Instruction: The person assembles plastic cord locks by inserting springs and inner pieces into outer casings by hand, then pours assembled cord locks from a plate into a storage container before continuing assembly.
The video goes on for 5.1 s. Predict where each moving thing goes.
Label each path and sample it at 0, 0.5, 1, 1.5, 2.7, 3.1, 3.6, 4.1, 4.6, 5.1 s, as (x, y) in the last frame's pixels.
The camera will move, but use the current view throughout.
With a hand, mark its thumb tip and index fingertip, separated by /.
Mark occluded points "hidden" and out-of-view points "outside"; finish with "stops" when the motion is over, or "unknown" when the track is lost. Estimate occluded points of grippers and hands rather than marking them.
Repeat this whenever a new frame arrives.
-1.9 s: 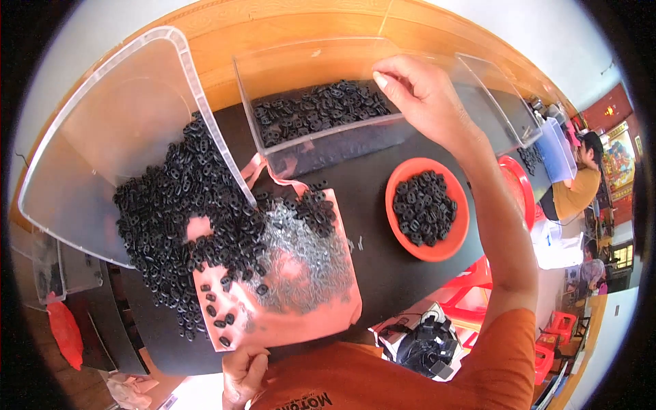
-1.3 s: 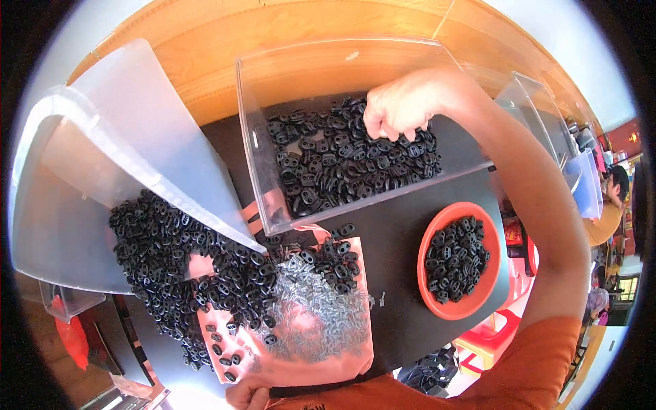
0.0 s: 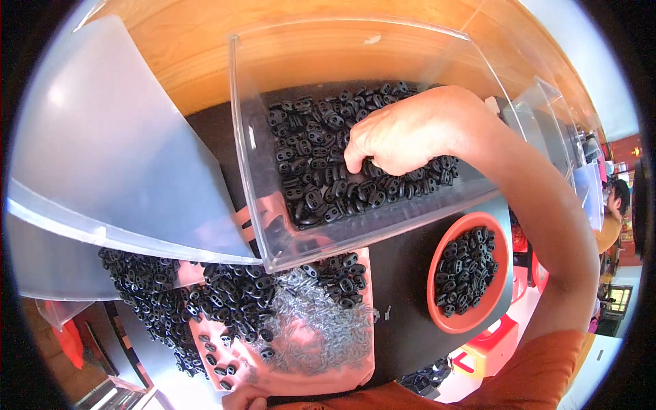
orange plastic plate: (467, 273) (467, 273) (467, 273) (467, 273) (467, 273) (467, 273) (467, 273) (473, 273) (558, 193) (456, 106)
batch of assembled black cord locks: (465, 271) (465, 271) (465, 271) (465, 271) (465, 271) (465, 271) (465, 271) (470, 263) (552, 170) (446, 77)
left hand: (262, 398)/(266, 394) (263, 399)/(267, 395) (261, 400)/(261, 399) (266, 395)/(268, 393) outside outside (274, 406)/(273, 408) (268, 395)/(267, 395) stops
right hand: (394, 157)/(363, 164) (371, 105)/(346, 89) (433, 130)/(419, 124) (378, 351)/(377, 346) (484, 315)/(483, 311) (476, 314)/(475, 312) (509, 284)/(508, 280) (506, 271)/(503, 265) (590, 194)/(585, 206) (528, 87)/(525, 101)

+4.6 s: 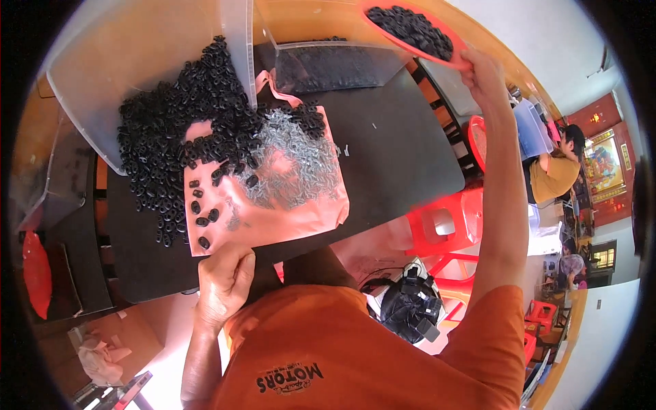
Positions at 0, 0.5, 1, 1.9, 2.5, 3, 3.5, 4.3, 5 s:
orange plastic plate: (413, 34) (358, 28) (373, 23) (420, 128) (422, 139) (405, 136) (405, 136) (388, 137) (388, 137)
batch of assembled black cord locks: (410, 31) (355, 21) (322, 38) hidden hidden hidden hidden hidden hidden
left hand: (249, 256)/(248, 256) (251, 260)/(250, 260) (251, 261)/(251, 260) (249, 258)/(248, 258) (247, 257)/(246, 257) (245, 257)/(244, 256) (244, 259)/(245, 257) (242, 387)/(241, 377) unknown
right hand: (462, 50)/(462, 57) (403, 16)/(403, 22) outside/(414, 2) (463, 136)/(454, 126) (454, 155)/(448, 152) (439, 147)/(433, 142) (437, 145)/(442, 147) (251, 218)/(242, 208) (528, 225)/(526, 214)

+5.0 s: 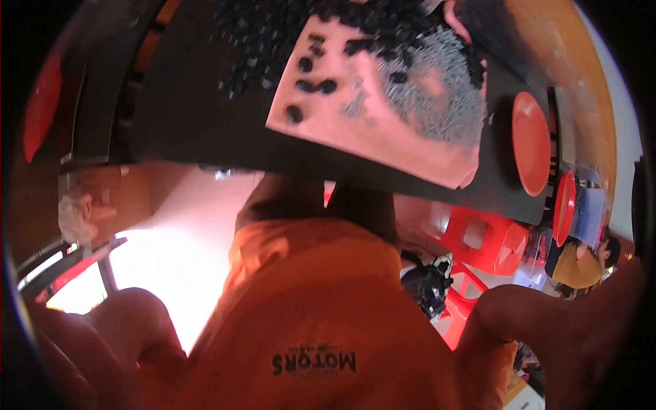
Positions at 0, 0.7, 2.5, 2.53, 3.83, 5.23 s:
black oval cord lock casing: (327, 87) hidden (324, 107) (325, 106) (337, 82) (340, 92)
left hand: (94, 392)/(93, 387) (123, 316)/(121, 308) (280, 208)/(280, 209) (279, 194)/(280, 193) (317, 93)/(322, 108) (320, 89)/(319, 98)
right hand: (592, 311)/(596, 300) (577, 275)/(586, 267) (335, 115)/(339, 101) (335, 113)/(339, 99) (337, 88)/(334, 67) (343, 89)/(338, 74)

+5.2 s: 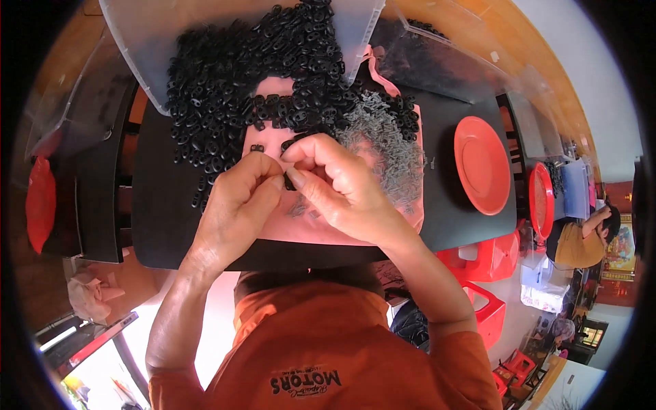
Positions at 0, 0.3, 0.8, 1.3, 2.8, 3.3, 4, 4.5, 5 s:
black oval cord lock casing: (290, 180) (298, 173) (290, 173) (286, 171) (335, 201) (349, 207) (362, 208) (334, 261) (320, 261)
left hand: (274, 179)/(276, 185) (280, 180)/(281, 187) (283, 183)/(281, 190) (273, 180)/(275, 185) (263, 52)/(278, 34) (260, 99)/(286, 85) (249, 171)/(282, 145) (325, 262)/(329, 242) (315, 264)/(321, 249)
right hand: (293, 176)/(286, 163) (300, 168)/(297, 156) (295, 168)/(293, 156) (292, 165)/(291, 153) (344, 200)/(343, 187) (356, 204)/(353, 196) (369, 205)/(365, 200) (340, 250)/(334, 240) (324, 252)/(319, 223)

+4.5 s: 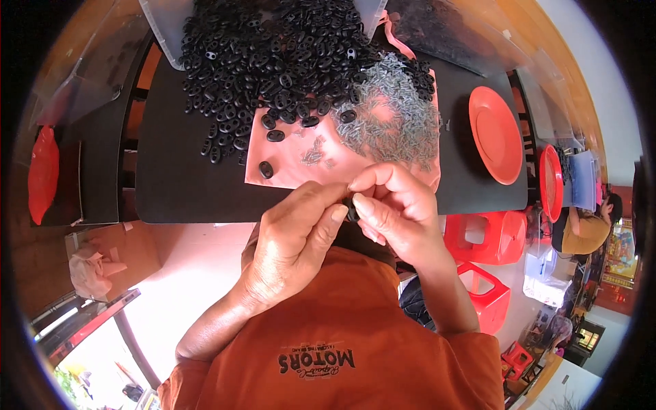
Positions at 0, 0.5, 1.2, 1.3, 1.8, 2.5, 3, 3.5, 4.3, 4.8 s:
black oval cord lock casing: (352, 208) (338, 204) (344, 197) (354, 177) hidden hidden hidden hidden hidden hidden
left hand: (343, 208)/(347, 188) (333, 206)/(339, 193) (334, 206)/(342, 188) (331, 209)/(338, 191) (327, 205)/(327, 193) (322, 205)/(323, 199) (308, 193)/(312, 193) (301, 192)/(310, 184) (338, 212)/(346, 206) (338, 201)/(339, 206)
right hand: (358, 196)/(352, 187) (343, 193)/(338, 164) (359, 191)/(359, 163) (361, 176)/(358, 153) (322, 97)/(322, 90) (319, 105)/(318, 95) (316, 142)/(316, 131) (326, 216)/(319, 170) (354, 208)/(364, 201) (465, 128)/(459, 118)

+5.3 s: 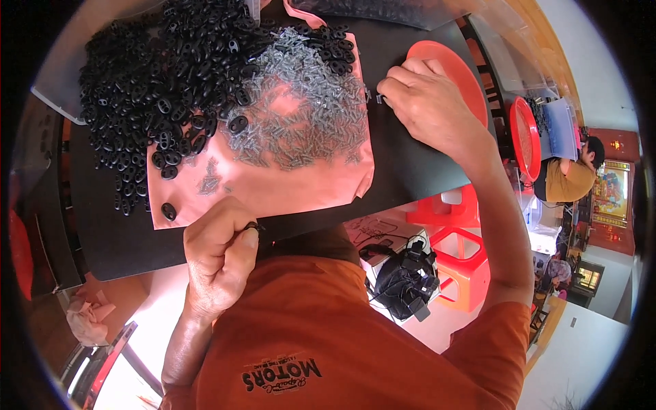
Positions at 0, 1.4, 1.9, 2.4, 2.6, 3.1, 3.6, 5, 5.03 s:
black cord lock inner piece: (254, 228) (241, 216) (239, 214) (243, 214) (244, 213) (237, 217) (229, 220) (230, 226) (231, 226)
small metal spring: hidden (247, 187) (242, 191) (236, 206) (233, 210) hidden hidden hidden hidden
black oval cord lock casing: (238, 124) (238, 124) (238, 124) (238, 124) (238, 124) (238, 124) (238, 124) (227, 149) (227, 149)
left hand: (246, 231)/(246, 236) (231, 220)/(252, 201) (229, 216)/(248, 213) (234, 217)/(244, 216) (233, 223)/(249, 218) (247, 225)/(249, 223) (217, 223)/(224, 228) (224, 233)/(222, 236) (224, 233)/(222, 236)
right hand: (400, 100)/(395, 96) (267, 185)/(262, 178) (254, 193)/(255, 185) (234, 200)/(245, 190) (232, 205)/(246, 196) (244, 207)/(261, 208) (201, 53)/(198, 55) (255, 145)/(228, 135) (256, 145)/(228, 135)

